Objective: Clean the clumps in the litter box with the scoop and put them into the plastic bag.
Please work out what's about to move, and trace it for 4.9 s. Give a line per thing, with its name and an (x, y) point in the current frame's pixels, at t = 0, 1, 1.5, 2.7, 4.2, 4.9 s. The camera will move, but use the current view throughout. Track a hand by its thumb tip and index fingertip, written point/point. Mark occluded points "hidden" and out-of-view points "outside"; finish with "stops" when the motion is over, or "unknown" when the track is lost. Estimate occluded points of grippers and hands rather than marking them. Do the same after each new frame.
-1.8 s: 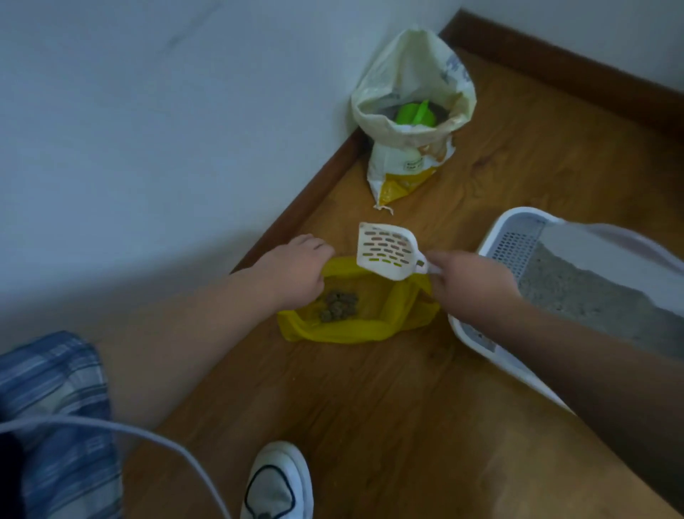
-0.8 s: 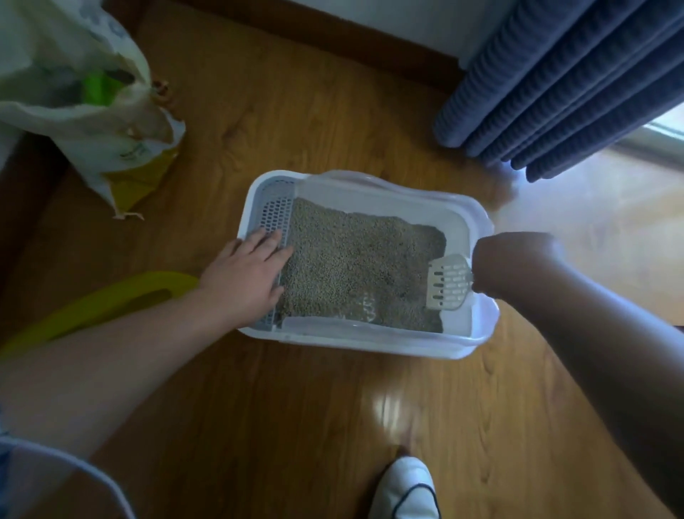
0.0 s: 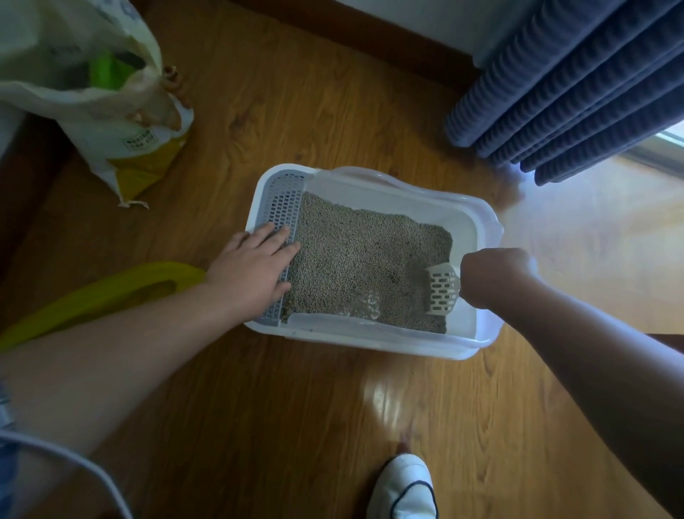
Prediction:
white slotted litter scoop: (446, 288) (394, 286) (350, 277) (352, 251) (89, 314) (301, 203)
left hand: (294, 277)/(300, 233) (293, 276)/(299, 232) (292, 277)/(299, 233) (293, 278)/(299, 234) outside (188, 266)/(204, 221)
right hand: (480, 280)/(478, 282) (410, 292)/(426, 303) (365, 291)/(379, 305) (377, 279)/(377, 290) (155, 312)/(134, 295) (329, 227)/(338, 216)

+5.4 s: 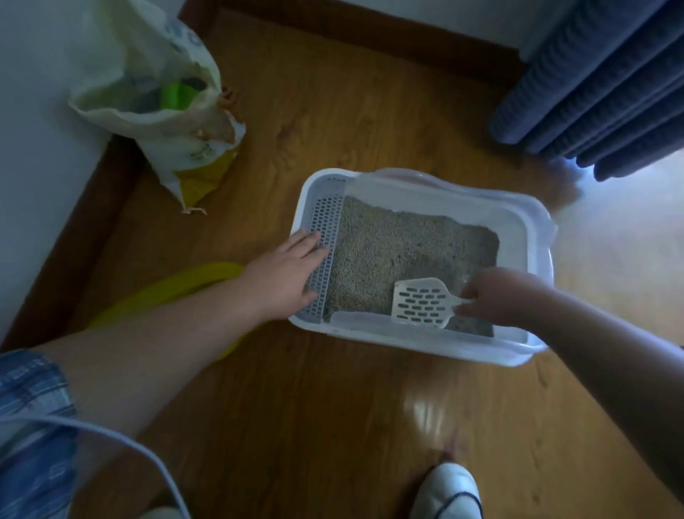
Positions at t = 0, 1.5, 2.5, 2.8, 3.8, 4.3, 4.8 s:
white slotted litter scoop: (427, 303) (357, 293) (348, 286) (348, 285) (396, 261) (392, 257) (358, 251)
left hand: (319, 289)/(327, 236) (316, 295)/(327, 238) (316, 296)/(327, 238) (317, 295)/(328, 239) (317, 295)/(328, 238) (317, 296)/(328, 239) (282, 273)/(290, 231)
right hand: (452, 305)/(466, 307) (375, 302)/(385, 308) (365, 285)/(374, 288) (368, 296)/(367, 301) (426, 288)/(424, 293) (420, 284)/(414, 280) (389, 276)/(387, 279)

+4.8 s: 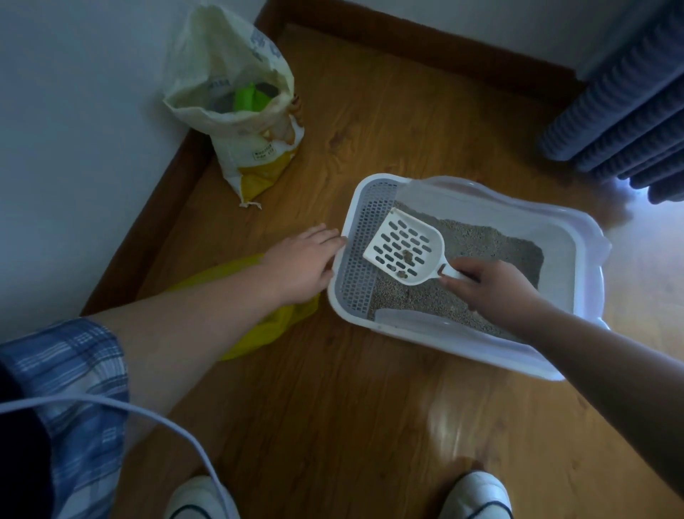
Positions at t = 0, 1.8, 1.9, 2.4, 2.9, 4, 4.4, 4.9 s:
white slotted litter scoop: (411, 251) (503, 288) (520, 302) (550, 283) (545, 287) (479, 286) (428, 292) (398, 290)
left hand: (335, 267)/(346, 229) (366, 284)/(379, 238) (372, 286)/(382, 238) (386, 282)/(395, 229) (379, 283)/(392, 227) stops
right hand: (441, 277)/(438, 281) (524, 295)/(539, 294) (538, 307)/(563, 305) (584, 283)/(592, 279) (555, 268)/(564, 260) (503, 290)/(501, 287) (444, 294)/(441, 295) (411, 300)/(409, 305)

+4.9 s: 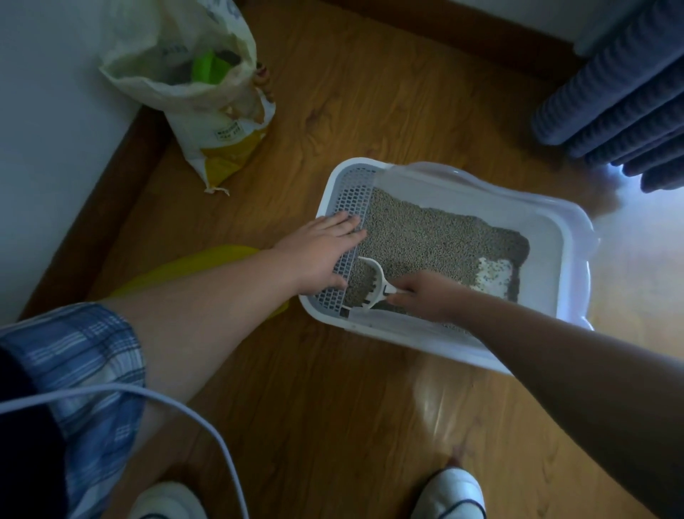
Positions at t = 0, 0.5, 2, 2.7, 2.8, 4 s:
white slotted litter scoop: (374, 285) (387, 281) (443, 271) (375, 249) (377, 251) (521, 242)
right hand: (387, 295)/(386, 300) (414, 297)/(406, 298) (468, 270)/(469, 270) (389, 255)/(387, 255) (389, 262)/(383, 257) (538, 292)/(541, 310)

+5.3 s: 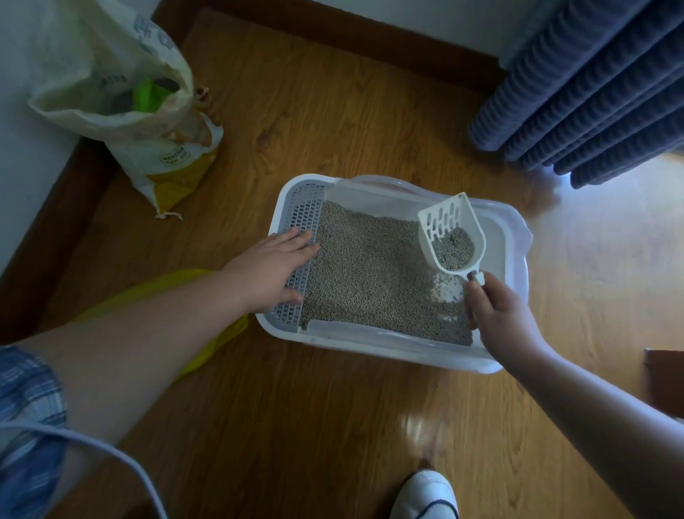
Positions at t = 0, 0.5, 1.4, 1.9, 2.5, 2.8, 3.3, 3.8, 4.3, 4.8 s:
white slotted litter scoop: (454, 241) (436, 246) (326, 227) (402, 249) (326, 269) (346, 279) (446, 288) (431, 276) (345, 287) (341, 283)
right hand: (470, 281)/(472, 304) (459, 283)/(464, 303) (344, 224)/(344, 216) (426, 252)/(428, 249) (348, 267)/(340, 259) (369, 274)/(366, 273) (467, 287)/(462, 271) (457, 275)/(451, 254) (369, 284)/(366, 281) (367, 291)/(358, 271)

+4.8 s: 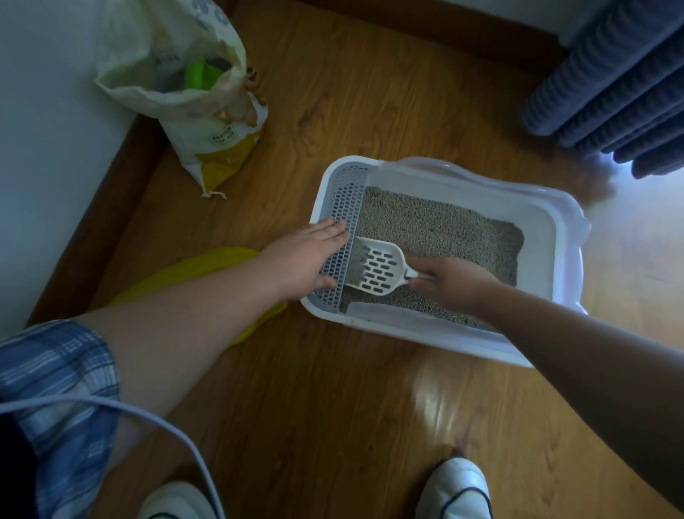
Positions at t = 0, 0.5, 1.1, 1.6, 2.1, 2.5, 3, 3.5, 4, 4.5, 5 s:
white slotted litter scoop: (381, 268) (420, 260) (417, 256) (322, 240) (188, 280) (182, 281) (191, 155) (112, 36) (121, 57) (130, 65) (141, 65)
left hand: (338, 279)/(350, 221) (337, 280)/(350, 221) (337, 279)/(348, 221) (251, 248)/(260, 201) (96, 274)/(98, 224) (104, 263)/(105, 211) (146, 233)/(149, 173) (118, 200)/(117, 159) (106, 212)/(102, 172) (126, 217)/(123, 174) (145, 218)/(143, 173)
right hand: (408, 277)/(398, 257) (453, 284)/(446, 256) (449, 277)/(442, 250) (367, 261)/(361, 218) (260, 280)/(221, 256) (243, 281)/(215, 259) (255, 205)/(257, 193) (150, 41)/(159, 67) (148, 19)/(165, 56) (185, 72)/(178, 49) (203, 60)/(208, 50)

